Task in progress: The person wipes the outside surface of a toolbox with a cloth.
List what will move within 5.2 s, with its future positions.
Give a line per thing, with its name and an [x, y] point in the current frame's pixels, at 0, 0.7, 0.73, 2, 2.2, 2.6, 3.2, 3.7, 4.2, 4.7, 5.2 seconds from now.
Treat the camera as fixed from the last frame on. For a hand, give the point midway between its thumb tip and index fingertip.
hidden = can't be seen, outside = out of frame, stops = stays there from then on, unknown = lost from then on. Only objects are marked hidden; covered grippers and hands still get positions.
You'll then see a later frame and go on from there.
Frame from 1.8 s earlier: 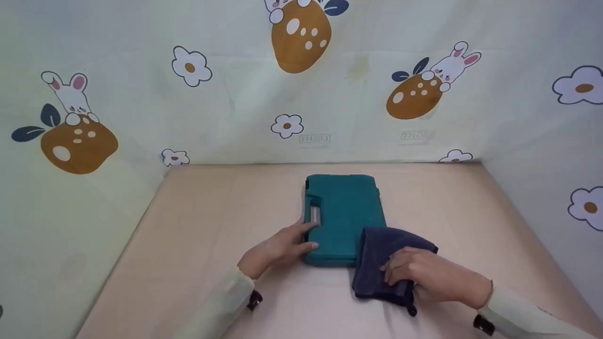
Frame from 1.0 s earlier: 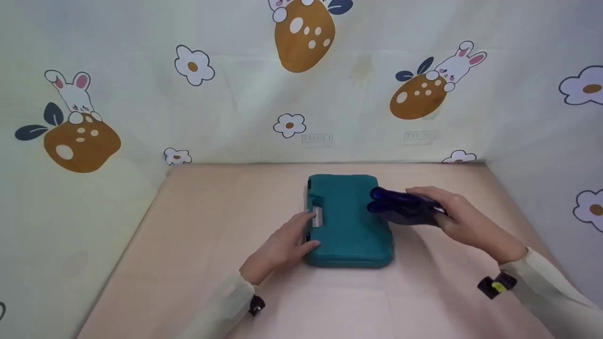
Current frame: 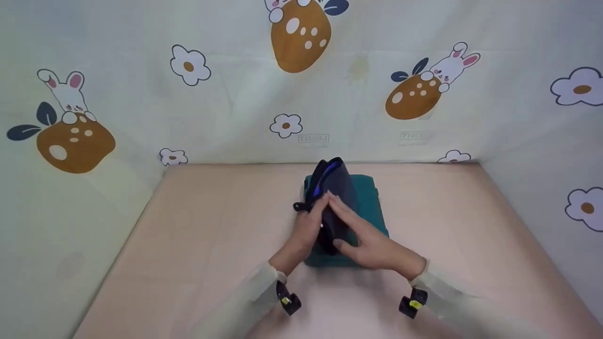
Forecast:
folded dark blue cloth: [330, 196] [279, 171] [281, 172] [293, 201] [294, 202] [292, 209] [294, 220] [294, 225] [291, 208] [345, 208] [355, 210]
left hand: [322, 193] [274, 173] [277, 174] [295, 213] [293, 216] [294, 225] [293, 240] [294, 243] [284, 213] [344, 214] [352, 224]
right hand: [327, 223] [362, 243] stops

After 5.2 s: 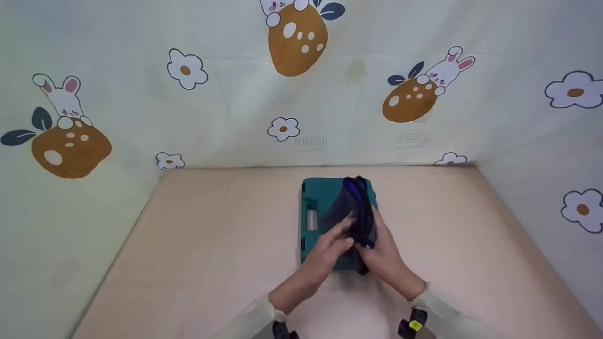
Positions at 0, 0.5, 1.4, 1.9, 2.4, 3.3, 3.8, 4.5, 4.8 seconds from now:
teal plastic toolbox: [325, 215] [325, 215] [325, 219] [317, 215] [350, 218] [341, 220] [337, 221] [343, 231] [343, 231]
folded dark blue cloth: [353, 214] [380, 222] [405, 221] [396, 206] [422, 197] [427, 212] [417, 216] [414, 215] [408, 208]
left hand: [350, 228] [293, 212] [285, 204] [304, 182] [353, 180] [384, 218] [381, 215] [356, 220] [323, 242]
right hand: [352, 221] [380, 230] [407, 226] [399, 212] [424, 205] [431, 217] [420, 219] [418, 217] [410, 209]

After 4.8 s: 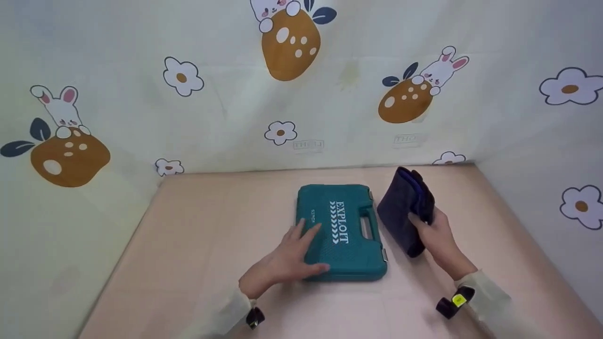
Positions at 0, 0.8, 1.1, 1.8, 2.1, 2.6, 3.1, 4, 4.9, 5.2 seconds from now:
folded dark blue cloth: [406, 209] [342, 166] [326, 196] [322, 195] [323, 194] [337, 193] [352, 193] [356, 193] [365, 200] [366, 202]
right hand: [408, 210] [345, 173] [318, 205] [313, 205] [315, 204] [328, 202] [343, 200] [350, 200] [361, 209] [361, 211]

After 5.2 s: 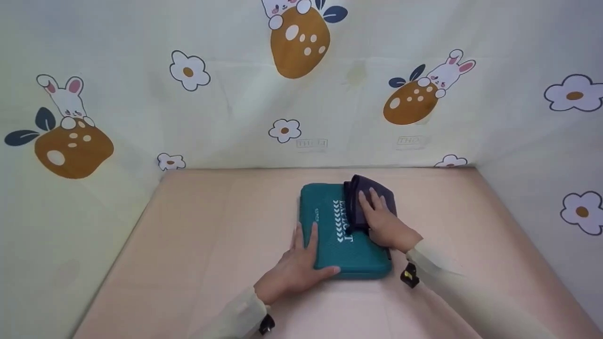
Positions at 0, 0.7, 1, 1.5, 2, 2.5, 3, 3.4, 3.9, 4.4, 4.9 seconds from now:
folded dark blue cloth: [368, 202] [356, 208] [351, 207] [343, 210] [339, 217] [337, 226] [338, 235] [341, 239] [345, 243] [353, 246] [360, 230]
right hand: [363, 211] [342, 216] [333, 217] [325, 219] [325, 226] [326, 239] [329, 249] [334, 254] [339, 260] [346, 264] [365, 243]

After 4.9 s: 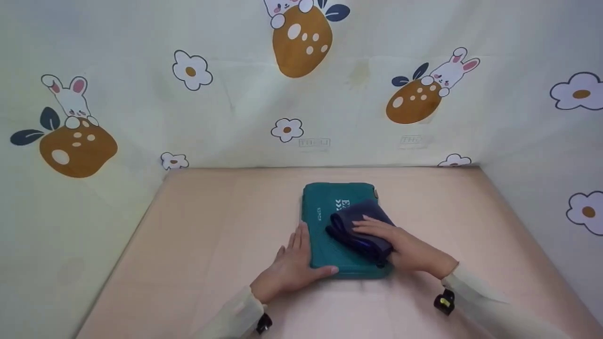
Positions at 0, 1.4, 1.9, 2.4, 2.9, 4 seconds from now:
folded dark blue cloth: [363, 230] [371, 237] [376, 242] [386, 241] [407, 233] [434, 230]
right hand: [367, 243] [376, 252] [374, 264] [385, 261] [412, 246] [424, 241]

